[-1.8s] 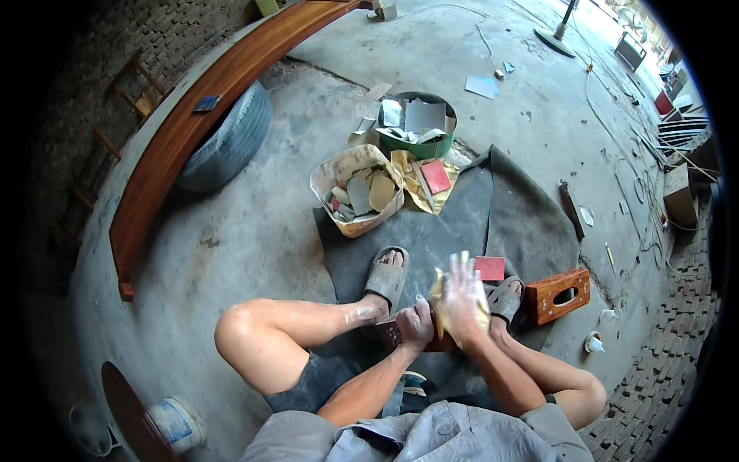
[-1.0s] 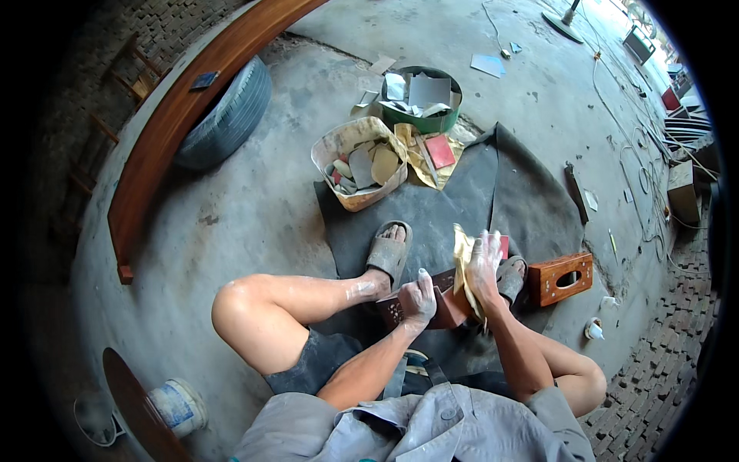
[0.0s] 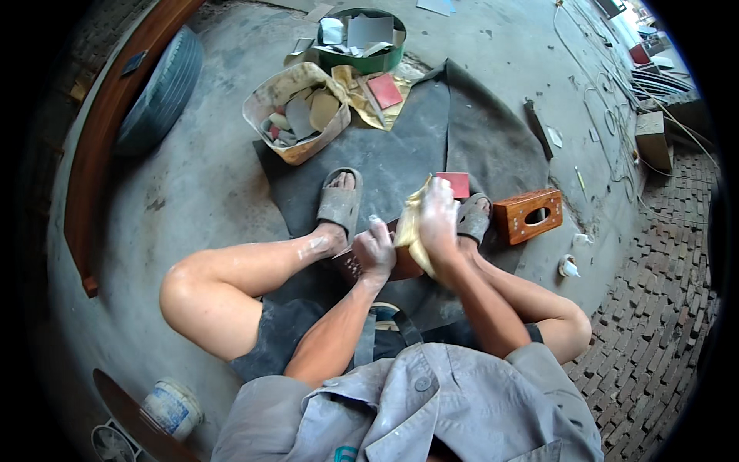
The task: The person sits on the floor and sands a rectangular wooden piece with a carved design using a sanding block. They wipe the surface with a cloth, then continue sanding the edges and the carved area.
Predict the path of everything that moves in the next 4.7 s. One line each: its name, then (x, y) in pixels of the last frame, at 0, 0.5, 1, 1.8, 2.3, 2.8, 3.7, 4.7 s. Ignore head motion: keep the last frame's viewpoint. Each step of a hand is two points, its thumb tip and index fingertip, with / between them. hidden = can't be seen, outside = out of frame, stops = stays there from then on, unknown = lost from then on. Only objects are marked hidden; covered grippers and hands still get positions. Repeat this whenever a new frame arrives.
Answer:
carved rectangular wooden box: (393, 254) (365, 260) (368, 264) (368, 250) (365, 252) (360, 249) (376, 219) (391, 197)
yellow sanding cloth: (416, 226) (405, 238) (408, 231) (435, 249) (444, 246) (451, 245) (511, 131) (326, 71)
left hand: (381, 217)/(387, 238) (373, 221)/(376, 241) (368, 224)/(367, 226) (347, 224)/(347, 238) (348, 236)/(337, 230) (354, 227)/(356, 242) (365, 143)/(366, 173) (296, 113)/(305, 99)
right hand: (417, 206)/(428, 186) (404, 212)/(416, 189) (412, 208)/(433, 191) (444, 219)/(438, 221) (424, 246)/(422, 235) (391, 263)/(407, 236) (531, 132)/(531, 123) (457, 172)/(453, 159)

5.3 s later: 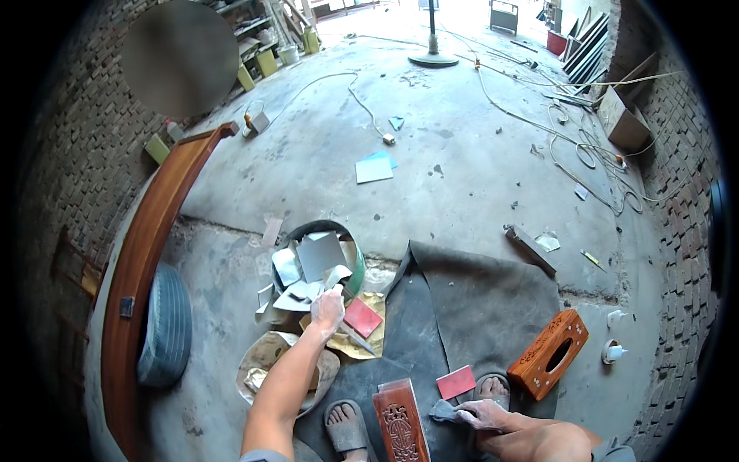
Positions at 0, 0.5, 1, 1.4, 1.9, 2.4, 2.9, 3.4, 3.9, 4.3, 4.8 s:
large blue-grey sanding cloth: hidden hidden hidden hidden hidden hidden hidden (318, 332) (295, 328) (318, 377) (428, 430)
bunch of grey sandpaper sheets: (314, 263) (314, 263) (327, 272) (321, 280) (318, 279) (318, 268) stops
left hand: (340, 296)/(340, 293) (343, 300)/(341, 298) (343, 294)/(335, 250) (326, 311)/(323, 279) (307, 272)/(312, 261) (316, 322)/(312, 330) (318, 333)/(315, 334) (313, 321)/(307, 325) (269, 304)/(252, 296) (329, 333)/(325, 330) (417, 409)/(419, 409)
right hand: (460, 415)/(456, 412) (460, 409)/(456, 406) (464, 409)/(459, 407) (464, 408)/(459, 406) (465, 407)/(460, 405) (466, 405)/(461, 403) (465, 406)/(460, 403) (461, 406)/(457, 404) (457, 403)/(453, 401) (462, 396)/(456, 371) (442, 437)/(431, 427)

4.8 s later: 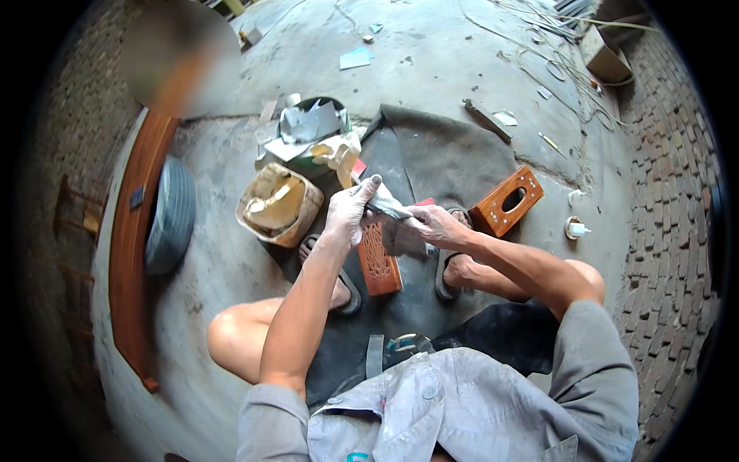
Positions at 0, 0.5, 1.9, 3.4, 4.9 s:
carved rectangular wooden box: (378, 256) (378, 256) (358, 256) (362, 246) (358, 255)
large blue-grey sanding cloth: (390, 214) (401, 233) (369, 231) (332, 254) (390, 216)
left hand: (377, 179)/(381, 190) (366, 214)/(366, 220) (306, 250)/(336, 261) (312, 268)/(328, 275) (304, 271)/(320, 277)
right hand: (404, 225)/(395, 221) (420, 238)/(417, 243) (371, 232)/(375, 228) (354, 266)/(338, 248) (383, 235)/(383, 219)

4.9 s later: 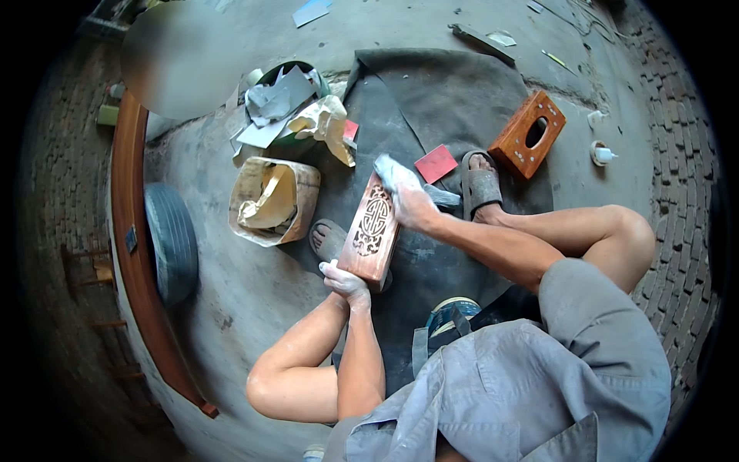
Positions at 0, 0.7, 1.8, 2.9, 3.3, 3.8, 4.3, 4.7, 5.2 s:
carved rectangular wooden box: (373, 229) (370, 222) (374, 219) (412, 248) (418, 245) (416, 272) (419, 262) (422, 270) (424, 240)
large blue-grey sanding cloth: (397, 177) (353, 260) (337, 257) (392, 206) (387, 261) (421, 240) (432, 201) (412, 222) (418, 268)
left hand: (319, 265)/(338, 263) (324, 257)/(337, 255) (325, 261)/(349, 261) (393, 218)/(395, 223) (401, 251)/(401, 248) (371, 255)/(396, 260) (359, 261)/(387, 277) (369, 259)/(391, 276) (378, 258)/(390, 259)
right hand: (395, 200)/(391, 181) (395, 267)/(371, 249) (372, 250)/(345, 241) (411, 221)/(408, 210) (427, 288)/(411, 272) (428, 266)/(417, 241) (453, 211)/(445, 195) (423, 242)/(414, 220) (431, 290)/(417, 271)

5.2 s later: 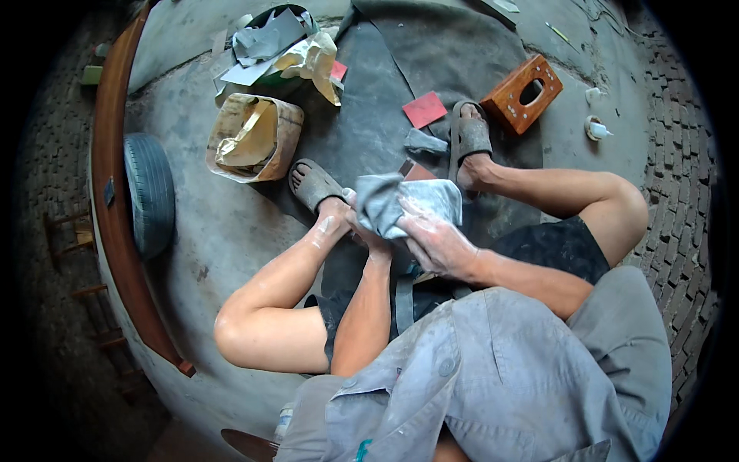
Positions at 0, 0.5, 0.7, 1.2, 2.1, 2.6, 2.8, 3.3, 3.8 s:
carved rectangular wooden box: (412, 177) (394, 213) (407, 208) (379, 215) (382, 204) (374, 208) (373, 223) (358, 211) (361, 201)
large blue-grey sanding cloth: (404, 203) (417, 185) (412, 158) (383, 151) (347, 220) (385, 164) (365, 193) (377, 161) (325, 223)
left hand: (363, 191)/(375, 195) (351, 190)/(379, 200) (347, 187)/(373, 202) (347, 192)/(353, 210) (349, 222)/(351, 223) (341, 210)/(349, 218) (344, 219)/(349, 227) (309, 215)/(330, 228) (306, 234)/(320, 235)
right hand: (417, 228)/(404, 206) (416, 217)/(408, 190) (430, 175)/(425, 162) (390, 176)/(383, 166) (385, 231)/(360, 213) (386, 176)/(377, 170) (386, 191)/(371, 180) (374, 181)/(367, 174) (349, 239)/(330, 219)

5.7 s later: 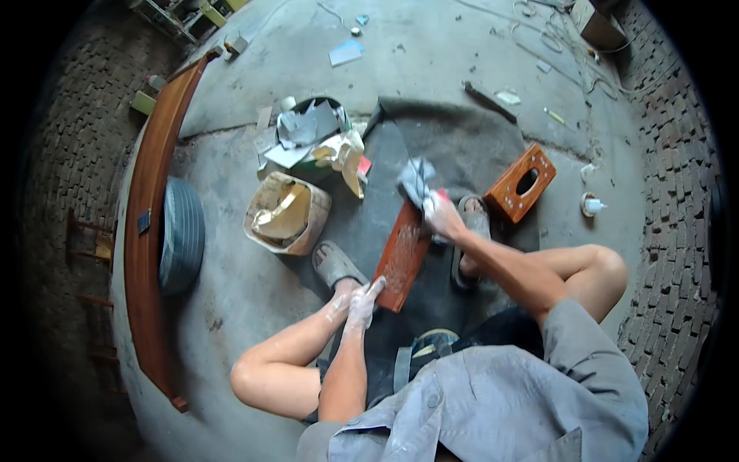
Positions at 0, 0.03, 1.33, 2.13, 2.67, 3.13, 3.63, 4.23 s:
carved rectangular wooden box: (401, 256) (400, 259) (399, 275) (382, 271) (384, 267) (386, 264) stops
large blue-grey sanding cloth: (417, 181) (416, 188) (412, 221) (388, 246) (377, 257) (412, 198) (410, 228) (389, 214)
left hand: (388, 281)/(388, 284) (390, 283)/(389, 286) (363, 248)/(389, 269) (346, 250)/(369, 255) (334, 258)/(342, 253) (334, 257)/(366, 267) (337, 257)/(364, 268) (330, 255)/(346, 248)
right hand: (429, 207)/(431, 204) (432, 211)/(433, 207) (409, 264)/(409, 255) (386, 281)/(388, 263) (374, 295)/(370, 279) (419, 229)/(415, 220) (408, 281)/(404, 263) (401, 238)/(405, 232)

